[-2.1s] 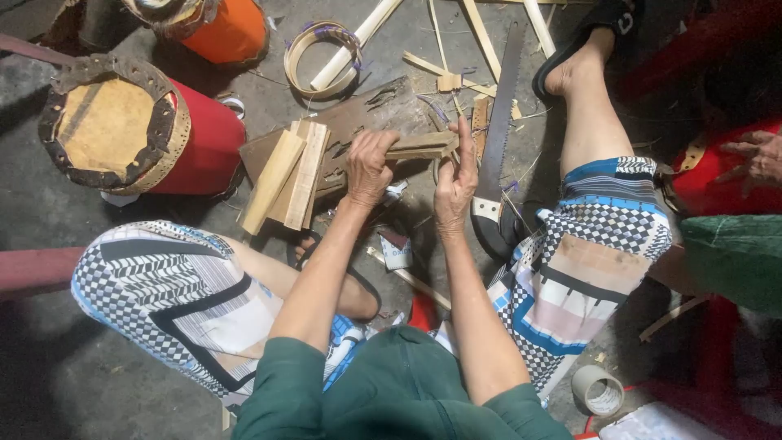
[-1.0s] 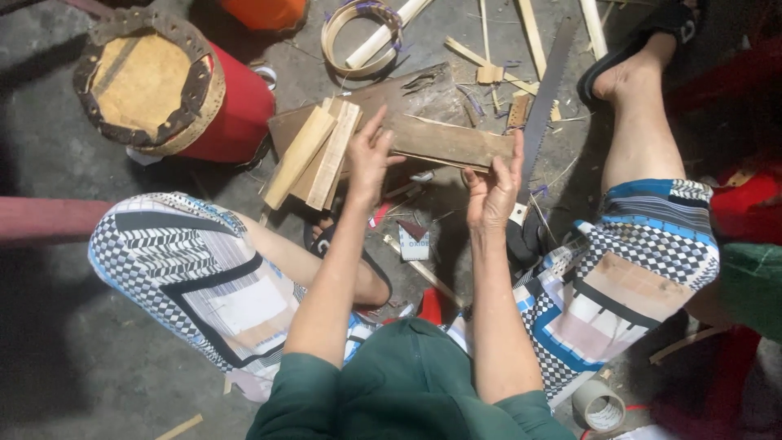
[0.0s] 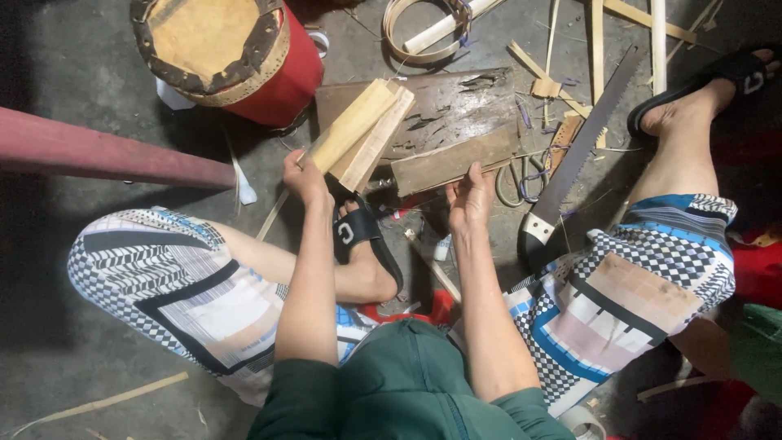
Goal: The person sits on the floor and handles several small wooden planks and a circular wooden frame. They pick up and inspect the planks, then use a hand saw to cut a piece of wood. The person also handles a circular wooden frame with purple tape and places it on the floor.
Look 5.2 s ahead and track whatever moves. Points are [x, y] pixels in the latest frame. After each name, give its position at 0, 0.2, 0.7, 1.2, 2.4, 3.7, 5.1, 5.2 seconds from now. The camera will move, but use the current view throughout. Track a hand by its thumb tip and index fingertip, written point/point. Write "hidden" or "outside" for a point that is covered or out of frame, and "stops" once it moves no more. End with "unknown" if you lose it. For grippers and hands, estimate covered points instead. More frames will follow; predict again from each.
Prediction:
stack of dark wooden slats: [453, 163] [451, 166] [445, 171] [409, 141] [416, 118] [416, 129] [424, 123] [431, 122]
stack of pale wooden slats: [360, 131] [372, 134] [381, 132] [390, 119] [417, 138] [395, 128] [387, 139] [390, 142]
left hand: [305, 160]/[297, 151] [323, 162]/[318, 151] [371, 149]/[355, 133] [407, 147]/[373, 130] [438, 152]/[401, 88] [425, 130]/[388, 113] [406, 133]/[388, 124] [409, 132]/[394, 119]
right hand: [476, 162]/[474, 171] [469, 161]/[470, 169] [471, 159]/[468, 163] [408, 148]/[424, 130] [409, 157]/[440, 88] [400, 188]/[423, 137] [427, 191]/[442, 143] [421, 191]/[439, 140]

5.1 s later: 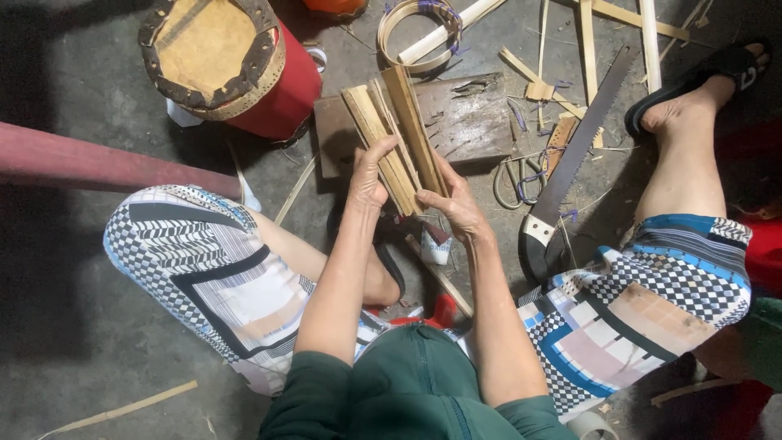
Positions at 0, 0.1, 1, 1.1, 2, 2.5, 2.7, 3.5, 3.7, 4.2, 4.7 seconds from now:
stack of dark wooden slats: [414, 130] [422, 128] [411, 139] [412, 134] [407, 141] [410, 116] [416, 110] [346, 111] [342, 108] [346, 119] [347, 122]
stack of pale wooden slats: [380, 147] [383, 149] [385, 151] [384, 152] [382, 149] [382, 113] [396, 122] [375, 97] [372, 90] [378, 117] [361, 135]
left hand: [398, 139]/[380, 132] [401, 139]/[386, 127] [407, 140]/[387, 133] [405, 136]/[388, 132] [407, 132]/[390, 125] [427, 134]/[366, 94] [436, 140]/[386, 108] [373, 112]/[362, 71] [368, 114]/[353, 63] [381, 138]/[368, 78] [354, 58]/[347, 26]
right hand: [420, 196]/[434, 148] [415, 196]/[430, 145] [416, 197]/[423, 150] [412, 199]/[421, 152] [409, 191]/[415, 154] [406, 186]/[426, 137] [405, 173]/[420, 131] [395, 190]/[418, 140] [402, 188]/[414, 153] [412, 183]/[419, 156] [426, 180]/[432, 164]

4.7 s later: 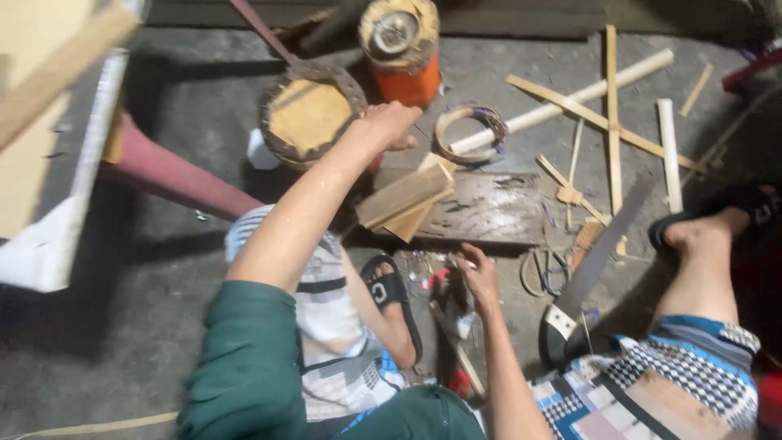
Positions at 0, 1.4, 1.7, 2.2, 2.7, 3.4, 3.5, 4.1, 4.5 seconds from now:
single long wooden plank: [59, 76] [59, 76] [59, 76] [59, 76] [59, 76] [58, 59] [54, 64] [325, 77] [398, 161]
left hand: [417, 144]/[416, 120] [448, 157]/[453, 126] [447, 154]/[454, 124] [450, 155]/[463, 120] [280, 50]/[276, 7] [102, 83]/[39, 44] [97, 80]/[29, 43] [316, 66]/[312, 58] [401, 151]/[403, 144]
right hand: [458, 255]/[466, 242] [450, 265]/[455, 258] [451, 268]/[456, 260] [448, 266]/[455, 258] [452, 265]/[453, 258] [455, 262]/[456, 256] [454, 262]/[456, 255] [465, 259]/[467, 251] [466, 259]/[472, 250]

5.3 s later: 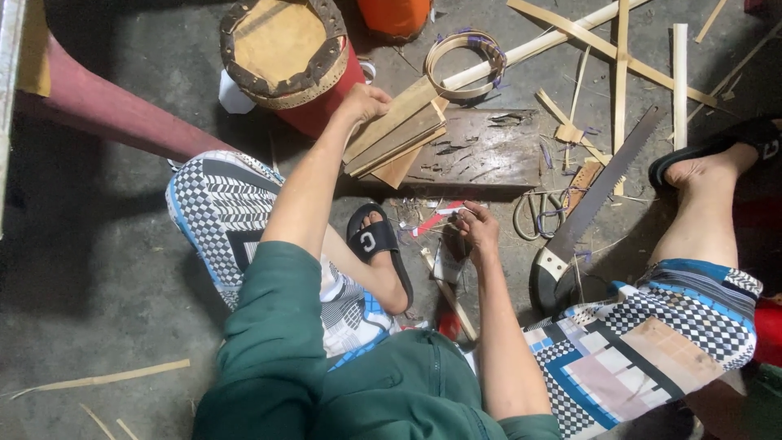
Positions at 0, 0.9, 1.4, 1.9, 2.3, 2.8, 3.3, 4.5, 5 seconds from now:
left hand: [391, 108]/[393, 98] [393, 114]/[395, 104] [393, 117]/[395, 107] [393, 116]/[393, 105] [394, 115]/[393, 106] [392, 115]/[393, 106] [392, 118]/[395, 108] [352, 145]/[353, 132] [354, 146]/[354, 137]

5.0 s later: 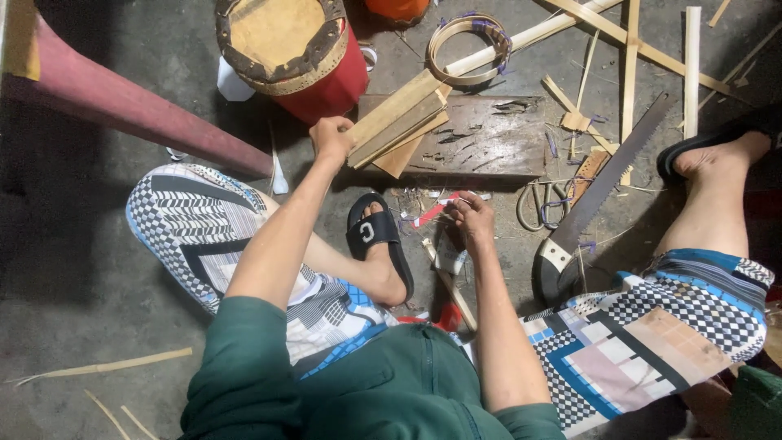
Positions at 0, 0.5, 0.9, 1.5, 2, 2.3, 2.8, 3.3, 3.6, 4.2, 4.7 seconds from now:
stack of pale wooden slats: [404, 139] [404, 139] [404, 139] [404, 139] [403, 142] [404, 142] [403, 138] [402, 142] [403, 141] [405, 140] [406, 122]
left hand: [353, 136]/[354, 126] [354, 131]/[356, 123] [355, 130]/[360, 126] [362, 146]/[358, 124] [362, 147]/[360, 125] [362, 146]/[361, 124] [360, 150]/[362, 126] [359, 156]/[361, 129] [360, 153]/[359, 126] [362, 146]/[363, 127] [383, 136]/[394, 129]

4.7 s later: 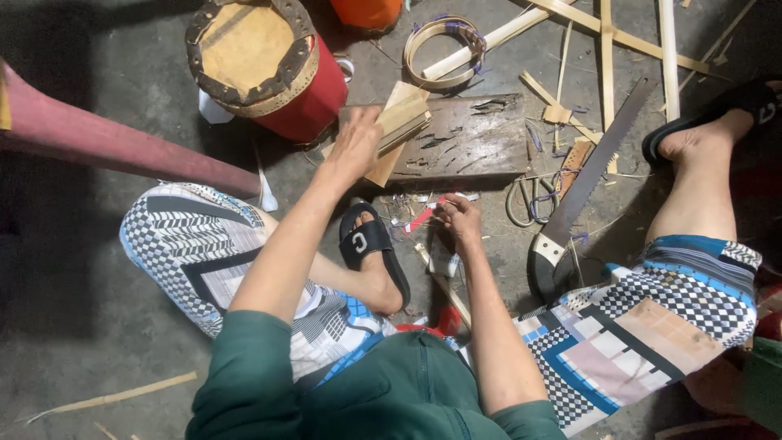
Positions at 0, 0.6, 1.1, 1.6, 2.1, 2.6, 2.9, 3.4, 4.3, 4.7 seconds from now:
single long wooden plank: [380, 125] [371, 125] [369, 128] [369, 129] [369, 129] [371, 128] [374, 124] [422, 143] [470, 169] [462, 148]
left hand: [370, 145]/[380, 136] [414, 115]/[408, 110] [414, 115]/[406, 110] [414, 116]/[406, 111] [415, 115]/[407, 111] [417, 112]/[407, 108] [417, 108]/[407, 105] [453, 103]/[447, 102] [517, 159]/[509, 160] [509, 135]/[500, 139]
right hand: [441, 203]/[446, 194] [449, 204]/[453, 196] [448, 205]/[451, 198] [449, 205]/[454, 198] [451, 205]/[456, 197] [455, 205]/[459, 199] [458, 207]/[464, 200] [473, 187]/[480, 177] [524, 175]/[523, 171] [531, 186]/[535, 177]

